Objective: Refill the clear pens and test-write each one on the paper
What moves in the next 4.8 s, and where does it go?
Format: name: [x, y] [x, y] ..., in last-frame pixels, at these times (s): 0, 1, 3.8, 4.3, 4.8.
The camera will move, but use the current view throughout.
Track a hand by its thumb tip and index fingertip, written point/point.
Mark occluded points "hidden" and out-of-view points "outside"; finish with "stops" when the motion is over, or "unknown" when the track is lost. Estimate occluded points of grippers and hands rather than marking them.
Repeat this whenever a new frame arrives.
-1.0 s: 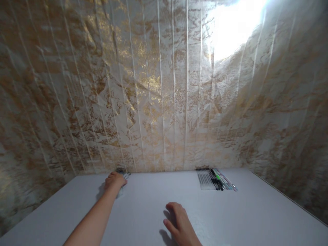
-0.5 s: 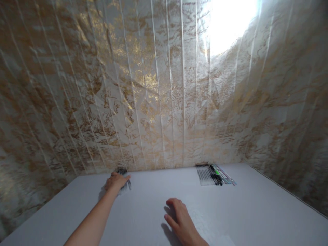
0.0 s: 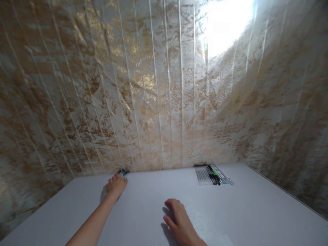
bunch of assorted pens including a green one: [212, 175] [212, 175] [163, 198] [136, 212] [103, 222]
right hand: [169, 219]/[165, 207] [170, 220]/[165, 207] [160, 222]/[168, 188] [160, 240]/[155, 217] outside/[171, 230]

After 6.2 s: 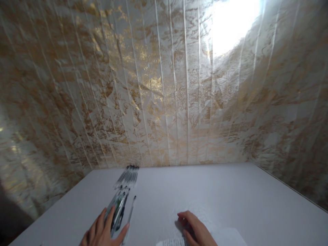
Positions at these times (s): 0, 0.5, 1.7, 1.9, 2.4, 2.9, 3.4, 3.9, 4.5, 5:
bunch of assorted pens including a green one: [117, 212] [123, 208] [120, 207] [121, 204] [121, 208] [120, 203] stops
left hand: [120, 224]/[111, 208] [126, 218]/[114, 203] [122, 218]/[110, 204] [120, 217]/[111, 201] [121, 223]/[111, 202] [120, 228]/[114, 200] [153, 244]/[155, 213] [151, 205]/[152, 200] [127, 174]/[125, 179] [165, 208]/[167, 209]
right hand: [189, 236]/[177, 219] [187, 235]/[178, 219] [138, 207]/[139, 183] [137, 207]/[139, 185] [135, 207]/[135, 187] [162, 189]/[162, 172] outside/[203, 231] [200, 208]/[196, 198] [200, 195]/[198, 195] [187, 190]/[193, 210]

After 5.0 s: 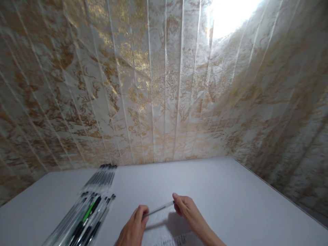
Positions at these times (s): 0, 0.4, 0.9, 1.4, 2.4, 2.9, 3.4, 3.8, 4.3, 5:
clear pen barrel: [160, 208] [159, 216] [160, 212] [157, 213] [144, 218] [149, 222] [135, 224] [135, 182] [124, 174] [124, 174]
thin black ink refill: hidden hidden hidden hidden hidden [158, 215] [175, 217] [177, 214] hidden hidden
left hand: [146, 217]/[149, 217] [148, 219]/[146, 232] [145, 218]/[146, 227] [144, 217]/[145, 229] [142, 213]/[139, 236] [153, 225]/[152, 228] [145, 222]/[146, 227] [138, 186]/[135, 189] [126, 172]/[123, 169] [128, 170]/[126, 167]
right hand: [173, 193]/[179, 214] [173, 199]/[180, 213] [174, 199]/[181, 211] [168, 204]/[174, 215] [171, 206]/[172, 211] [167, 204]/[159, 209] [180, 185]/[180, 198] [173, 193]/[171, 195] [169, 199]/[169, 201] [169, 203]/[168, 203]

